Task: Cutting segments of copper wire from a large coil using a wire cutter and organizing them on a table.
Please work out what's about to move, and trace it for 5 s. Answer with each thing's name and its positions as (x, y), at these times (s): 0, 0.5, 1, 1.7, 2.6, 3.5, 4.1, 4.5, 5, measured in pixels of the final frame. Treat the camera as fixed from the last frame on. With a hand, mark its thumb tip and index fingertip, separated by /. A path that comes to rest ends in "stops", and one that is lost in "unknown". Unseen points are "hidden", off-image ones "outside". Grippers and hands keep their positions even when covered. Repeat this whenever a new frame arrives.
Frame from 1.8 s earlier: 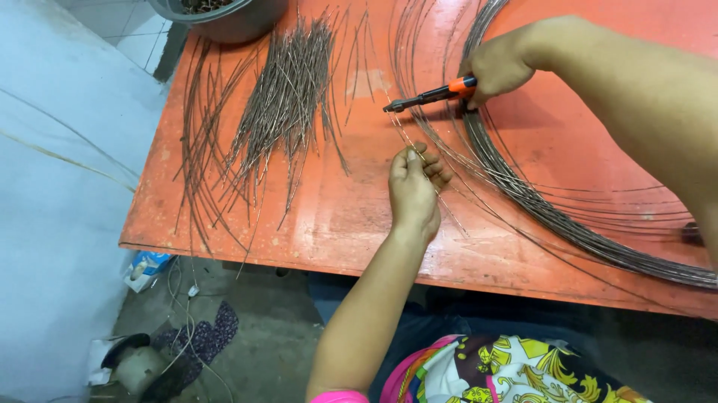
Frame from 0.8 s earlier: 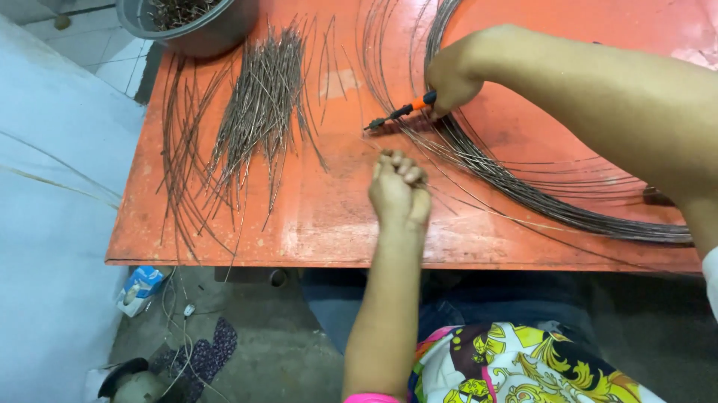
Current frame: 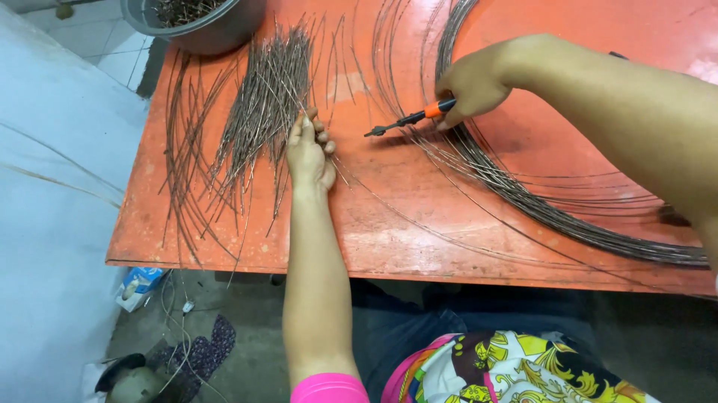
orange and black wire cutter: (417, 116) (404, 143) (394, 151) (390, 157) (376, 69) (372, 98) (371, 100) (369, 95) (381, 110)
short copper wire segment: (312, 123) (309, 129) (307, 130) (308, 128) (338, 154) (357, 162) (313, 139) (316, 117) (305, 119)
left hand: (307, 119)/(314, 110) (302, 119)/(308, 108) (300, 118)/(305, 105) (301, 117)/(306, 104) (324, 134)/(335, 122) (347, 145)/(358, 140) (304, 130)/(310, 120) (304, 102)/(308, 92) (296, 106)/(299, 93)
right hand: (439, 132)/(465, 114) (431, 148)/(445, 136) (421, 148)/(427, 140) (415, 155)/(432, 143) (406, 88)/(425, 68) (398, 118)/(413, 104) (388, 120)/(414, 112) (391, 115)/(410, 111) (417, 116)/(425, 107)

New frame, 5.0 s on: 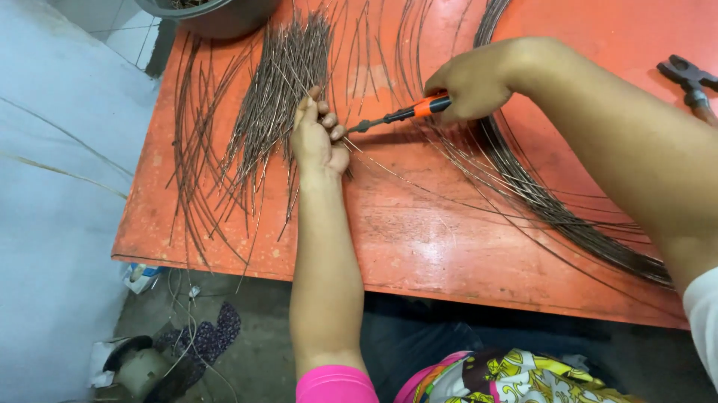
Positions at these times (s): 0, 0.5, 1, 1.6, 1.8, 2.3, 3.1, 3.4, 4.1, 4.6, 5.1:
orange and black wire cutter: (406, 113) (429, 138) (421, 139) (423, 136) (423, 137) (417, 144) (407, 80) (414, 62) (410, 69) (411, 96) (431, 132)
short copper wire segment: (321, 116) (326, 117) (324, 115) (324, 116) (326, 116) (329, 116) (340, 125) (390, 138) (398, 142) (354, 129) (323, 121)
left hand: (313, 102)/(316, 87) (315, 97)/(319, 84) (315, 92)/(321, 79) (312, 94)/(318, 81) (315, 93)/(321, 82) (317, 93)/(323, 81) (325, 98)/(333, 87) (367, 111)/(378, 102) (382, 124)/(395, 118) (335, 111)/(346, 102) (306, 103)/(316, 95)
right hand: (446, 123)/(455, 112) (467, 144)/(468, 143) (460, 135)/(459, 140) (456, 137)/(454, 139) (451, 143)/(459, 137) (461, 137)/(449, 138) (456, 90)/(454, 82) (450, 83)/(463, 71) (443, 95)/(461, 75) (434, 115)/(455, 107) (459, 146)/(462, 131)

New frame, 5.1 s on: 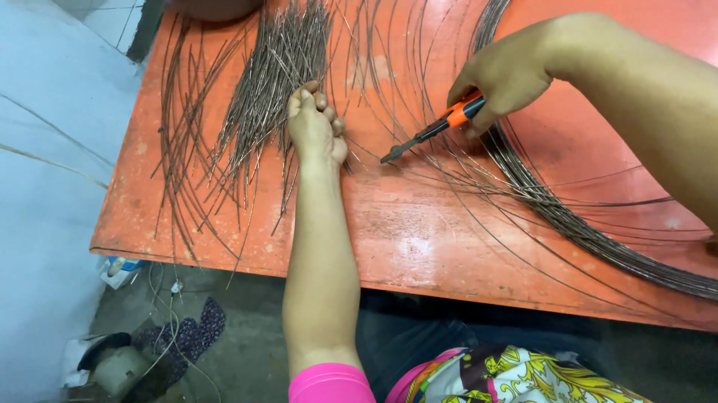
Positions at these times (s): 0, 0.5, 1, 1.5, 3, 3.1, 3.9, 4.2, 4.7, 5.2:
orange and black wire cutter: (438, 127) (429, 121) (432, 117) (425, 126) (414, 78) (412, 82) (410, 110) (393, 122) (429, 146) (441, 139)
short copper wire segment: (323, 112) (319, 108) (322, 106) (325, 115) (410, 166) (410, 167) (413, 179) (417, 176) (436, 184) (421, 185)
left hand: (306, 92)/(316, 84) (306, 91)/(314, 79) (308, 91)/(310, 77) (307, 89)/(311, 76) (394, 148)/(401, 137) (394, 148)/(402, 137) (394, 155)/(406, 154) (402, 157)/(414, 155) (418, 160)/(427, 153) (393, 159)/(401, 149)
right hand: (467, 141)/(469, 127) (470, 120)/(459, 110) (472, 116)/(460, 102) (469, 113)/(470, 107) (460, 91)/(462, 80) (459, 94)/(466, 84) (434, 129)/(449, 106) (404, 141)/(430, 116) (461, 164)/(469, 147) (464, 165)/(470, 142)

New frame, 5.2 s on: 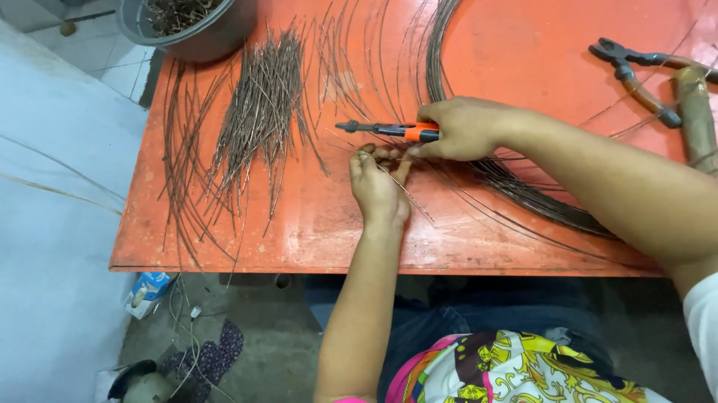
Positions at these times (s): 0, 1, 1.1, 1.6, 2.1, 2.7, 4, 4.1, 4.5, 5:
orange and black wire cutter: (395, 131) (390, 139) (389, 140) (350, 196) stops
large coil of copper wire: (512, 188) (512, 188) (512, 188) (512, 188) (512, 188) (512, 188) (512, 188) (512, 188) (474, 150) (490, 183)
short copper wire segment: (390, 177) (389, 173) (398, 179) (415, 186) (392, 186) (372, 191) (317, 165) (317, 168) (329, 169) (344, 169)
left hand: (363, 156)/(369, 147) (375, 160)/(386, 155) (376, 162)/(386, 157) (386, 166)/(393, 163) (375, 157)/(387, 154) (377, 140)/(385, 145) (300, 138)/(317, 142) (304, 137)/(321, 143) (315, 129)/(329, 134) (332, 121)/(346, 128)
right hand: (417, 150)/(423, 131) (407, 162)/(407, 116) (407, 161)/(407, 116) (428, 181)/(433, 178) (477, 175)/(474, 182) (443, 150)/(448, 151) (359, 212)/(350, 204) (355, 208)/(350, 207) (382, 152)/(400, 122) (400, 146)/(424, 131)

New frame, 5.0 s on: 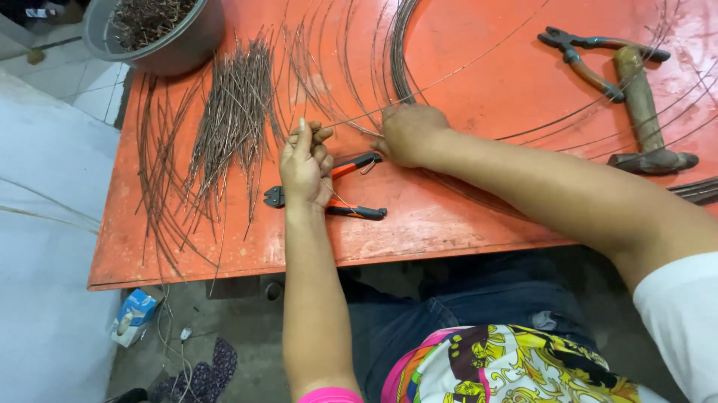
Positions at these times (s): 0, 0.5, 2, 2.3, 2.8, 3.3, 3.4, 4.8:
large coil of copper wire: (460, 168) (469, 160) (477, 165) (480, 167) (471, 165) (474, 155) (475, 154) (445, 121)
short copper wire segment: (319, 166) (313, 164) (365, 145) (373, 154) (370, 124) (404, 136) (398, 131) (334, 127)
left hand: (302, 119)/(317, 125) (296, 117)/(312, 123) (400, 128)/(383, 121) (422, 141)/(418, 145) (398, 100)/(382, 109) (440, 127)/(434, 147) (427, 110)/(417, 136) (355, 90)/(366, 115)
right hand: (371, 140)/(394, 125) (437, 131)/(441, 124) (438, 181)/(445, 153) (420, 170)/(432, 119) (441, 150)/(449, 132) (488, 174)/(485, 155) (495, 179)/(489, 155) (367, 32)/(362, 74)

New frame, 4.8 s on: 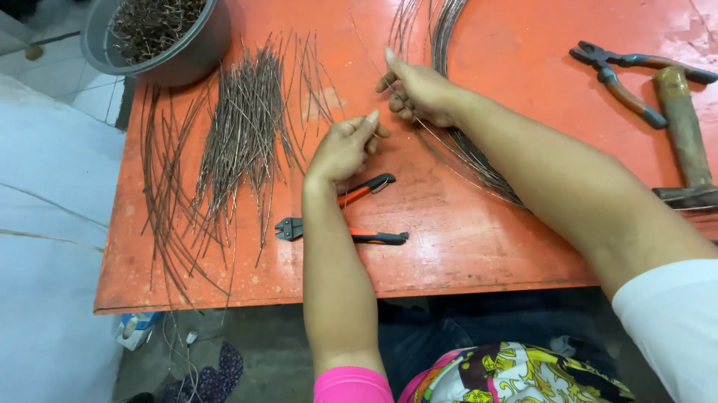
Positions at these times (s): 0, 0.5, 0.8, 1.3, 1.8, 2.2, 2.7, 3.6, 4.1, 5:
large coil of copper wire: (485, 168) (485, 168) (485, 168) (485, 168) (485, 168) (476, 155) (519, 198) stops
short copper wire segment: (352, 150) (339, 134) (332, 138) (343, 137) (348, 143) (346, 143) (379, 138) (386, 141) (386, 142) (370, 146)
left hand: (375, 112)/(386, 137) (344, 112)/(353, 110) (337, 119)/(336, 115) (359, 115)/(341, 107) (362, 113)/(366, 117) (350, 117)/(357, 124) (404, 113)/(402, 122) (407, 107)/(403, 120) (410, 109)/(420, 118) (389, 114)/(384, 113)
right hand: (388, 48)/(381, 91) (390, 129)/(378, 112) (407, 153)/(395, 132) (416, 176)/(399, 157) (442, 202)/(429, 174) (496, 187)/(501, 193) (464, 163)/(477, 161) (456, 117)/(488, 113) (448, 145)/(467, 154) (540, 150)/(533, 166)

